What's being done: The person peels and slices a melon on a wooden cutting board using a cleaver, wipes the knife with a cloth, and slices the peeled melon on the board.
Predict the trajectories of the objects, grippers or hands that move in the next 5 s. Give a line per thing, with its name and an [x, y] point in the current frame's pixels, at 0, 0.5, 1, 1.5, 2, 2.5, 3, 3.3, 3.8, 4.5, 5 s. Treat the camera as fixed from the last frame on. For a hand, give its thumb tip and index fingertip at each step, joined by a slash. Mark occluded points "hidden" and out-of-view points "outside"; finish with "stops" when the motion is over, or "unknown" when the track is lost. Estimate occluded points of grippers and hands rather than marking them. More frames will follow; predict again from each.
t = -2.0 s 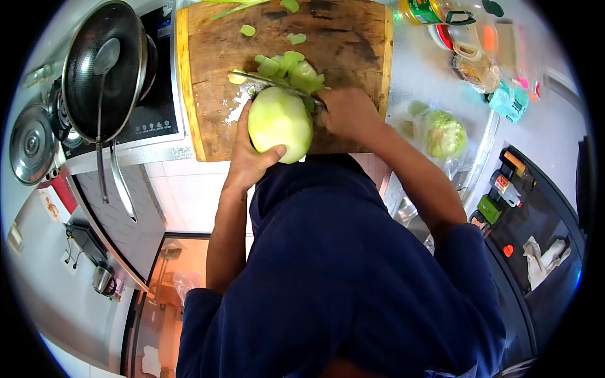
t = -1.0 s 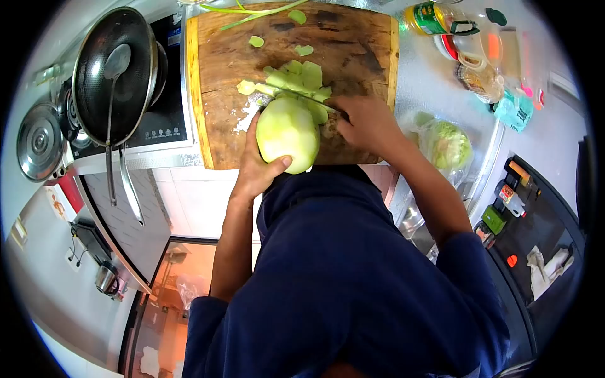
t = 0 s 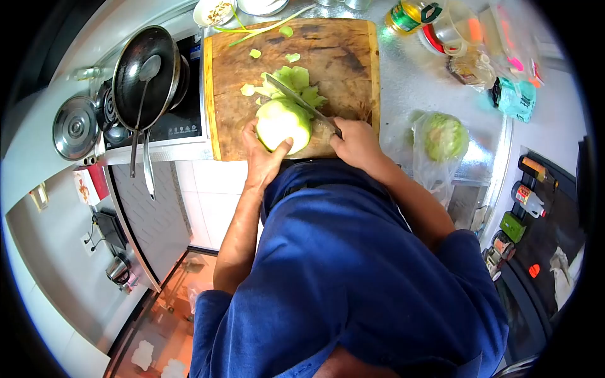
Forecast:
pale green melon: [284, 126] [283, 109] [280, 108] [279, 106] [276, 130] [279, 107] [277, 129] [277, 129] [277, 126] [281, 123] [285, 125]
steel cleaver: [297, 99] [279, 131] [273, 137] [272, 128] [267, 105] [272, 124] [260, 105] [258, 104] [274, 84] [273, 95] [282, 102]
left hand: [290, 140]/[256, 120] [293, 139]/[273, 119] [279, 134]/[279, 125] [285, 133]/[278, 124] [283, 136]/[255, 118] [285, 144]/[276, 132] [285, 136]/[259, 116] [284, 135]/[262, 114] [280, 136]/[252, 117] [287, 127]/[257, 116] [293, 137]/[265, 106]
right hand: [333, 136]/[331, 124] [329, 156]/[318, 129] [323, 162]/[314, 135] [324, 148]/[315, 122] [314, 122]/[309, 110] [326, 141]/[314, 116] [311, 116]/[306, 109] [309, 113]/[307, 111] [320, 109]/[318, 100] [313, 121]/[308, 107] [319, 135]/[316, 117]

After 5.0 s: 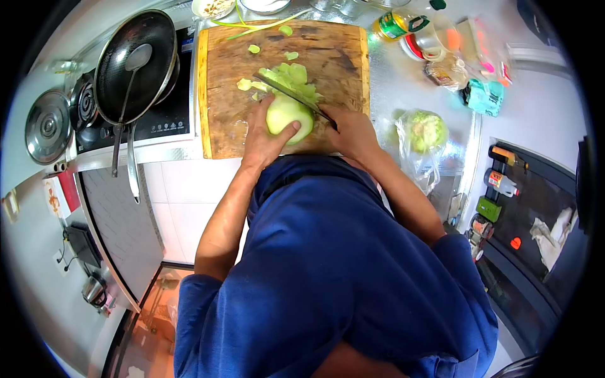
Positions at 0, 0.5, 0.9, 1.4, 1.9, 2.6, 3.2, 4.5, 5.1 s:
pale green melon: [290, 117] [290, 96] [292, 99] [296, 92] [295, 91] [289, 115] [283, 98] [285, 118] [283, 98]
steel cleaver: [290, 94] [280, 123] [287, 132] [285, 121] [281, 108] [270, 98] [293, 122] [269, 90] [282, 110]
left hand: [299, 129]/[268, 98] [286, 126]/[286, 117] [294, 129]/[289, 113] [299, 125]/[287, 105] [296, 115]/[289, 100] [298, 120]/[265, 101] [289, 128]/[274, 119] [290, 127]/[256, 108] [290, 131]/[279, 121]
right hand: [326, 126]/[323, 109] [327, 154]/[322, 123] [331, 158]/[327, 132] [328, 153]/[325, 121] [327, 135]/[320, 106] [321, 106]/[314, 96] [339, 135]/[331, 111] [320, 104]/[311, 94] [339, 123]/[325, 100]

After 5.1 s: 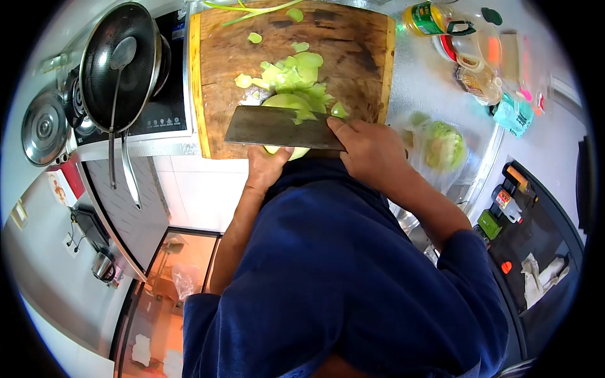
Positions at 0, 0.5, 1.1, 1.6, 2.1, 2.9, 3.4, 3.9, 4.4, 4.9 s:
pale green melon: [286, 103] [287, 125] [287, 131] [287, 129] [286, 126] [290, 135] [288, 102] [292, 98] [284, 124] [279, 103]
steel cleaver: [282, 129] [278, 87] [281, 108] [281, 102] [290, 79] [283, 126] [291, 155] [288, 151] [262, 101] [287, 147]
left hand: [292, 145]/[281, 129] [292, 145]/[255, 111] [290, 148]/[257, 115] [292, 148]/[257, 112] [291, 144]/[255, 111] [300, 143]/[263, 115] [288, 133]/[280, 116] [288, 128]/[281, 111] [290, 130]/[252, 105] [280, 138]/[275, 128]
right hand: [346, 150]/[333, 120] [327, 109]/[320, 98] [341, 127]/[328, 108] [339, 118]/[328, 103] [340, 113]/[338, 105] [341, 150]/[332, 126] [339, 176]/[337, 155] [340, 170]/[337, 149] [329, 124]/[315, 104] [346, 159]/[332, 130]

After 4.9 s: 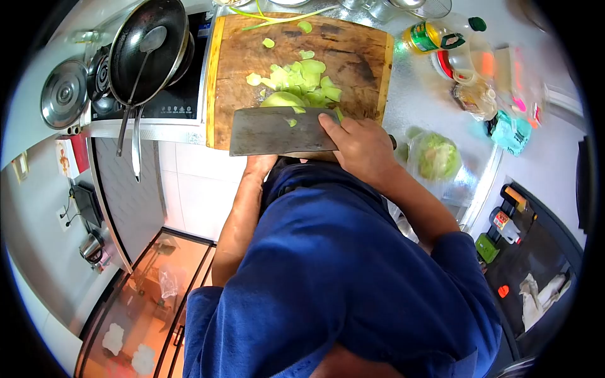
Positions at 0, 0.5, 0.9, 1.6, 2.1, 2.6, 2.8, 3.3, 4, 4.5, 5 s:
pale green melon: [283, 101] [280, 121] [280, 104] [279, 127] [280, 101] [281, 124] [282, 134] [283, 142] [276, 134] [286, 119] [294, 147]
steel cleaver: [283, 131] [261, 96] [277, 125] [267, 100] [268, 114] [273, 88] [276, 106] [276, 108] [285, 94] [288, 137] [282, 123]
left hand: [280, 132]/[276, 124] [283, 132]/[255, 110] [286, 135]/[278, 125] [282, 138]/[254, 112] [286, 141]/[279, 127] [284, 143]/[256, 112] [285, 146]/[260, 117] [286, 150]/[273, 123] [280, 160]/[252, 121] [292, 174]/[280, 145] [295, 168]/[274, 128]
right hand: [337, 150]/[324, 118] [318, 107]/[308, 96] [336, 141]/[320, 112] [322, 114]/[309, 96] [327, 124]/[312, 101] [320, 103]/[306, 90] [331, 113]/[312, 93] [330, 109]/[313, 89] [333, 115]/[322, 98] [343, 150]/[327, 121] [339, 134]/[324, 113]

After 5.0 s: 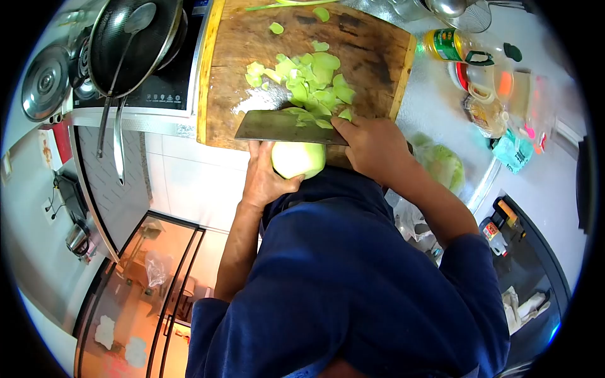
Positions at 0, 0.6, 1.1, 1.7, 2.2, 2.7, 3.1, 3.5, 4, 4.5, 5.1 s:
pale green melon: [299, 153] [291, 140] [273, 127] [277, 99] [283, 99] [275, 92] [275, 95] [283, 130] [277, 132] [278, 100] [280, 107]
steel cleaver: [288, 128] [298, 97] [290, 122] [284, 152] [277, 155] [275, 153] [276, 147] [248, 128] [244, 118] [272, 136] [274, 150]
left hand: [298, 175]/[278, 130] [294, 169]/[267, 122] [274, 139]/[242, 121] [276, 137]/[273, 121] [281, 133]/[278, 114] [272, 129]/[267, 113] [277, 129]/[267, 114] [270, 120]/[262, 107] [274, 128]/[253, 105] [271, 140]/[265, 118] [275, 144]/[271, 131]
right hand: [353, 147]/[339, 121] [348, 134]/[341, 120] [344, 159]/[335, 134] [337, 179]/[331, 156] [331, 182]/[323, 159] [332, 168]/[322, 144] [334, 154]/[322, 131] [314, 125]/[307, 113] [312, 134]/[298, 110] [326, 171]/[320, 141] [338, 177]/[325, 142]

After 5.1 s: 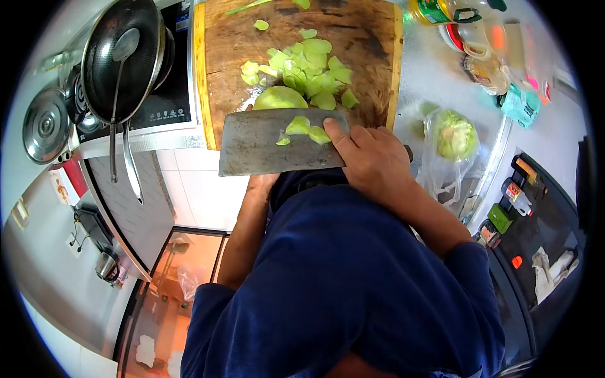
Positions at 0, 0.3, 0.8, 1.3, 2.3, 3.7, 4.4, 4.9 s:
pale green melon: [281, 100] [282, 98] [286, 131] [281, 96] [277, 124] [282, 105] [280, 112] [283, 116]
steel cleaver: [282, 142] [280, 131] [265, 106] [270, 119] [249, 97] [276, 127] [280, 137] [278, 142]
left hand: [283, 137]/[277, 125] [291, 136]/[282, 123] [293, 127]/[264, 109] [291, 140]/[274, 122] [282, 132]/[255, 113] [281, 142]/[267, 130] [287, 158]/[268, 134] [293, 165]/[277, 144]
right hand: [350, 157]/[330, 125] [352, 152]/[333, 117] [333, 128]/[319, 99] [343, 138]/[324, 105] [313, 106]/[305, 94] [339, 145]/[329, 120] [341, 156]/[325, 126] [337, 158]/[326, 133]

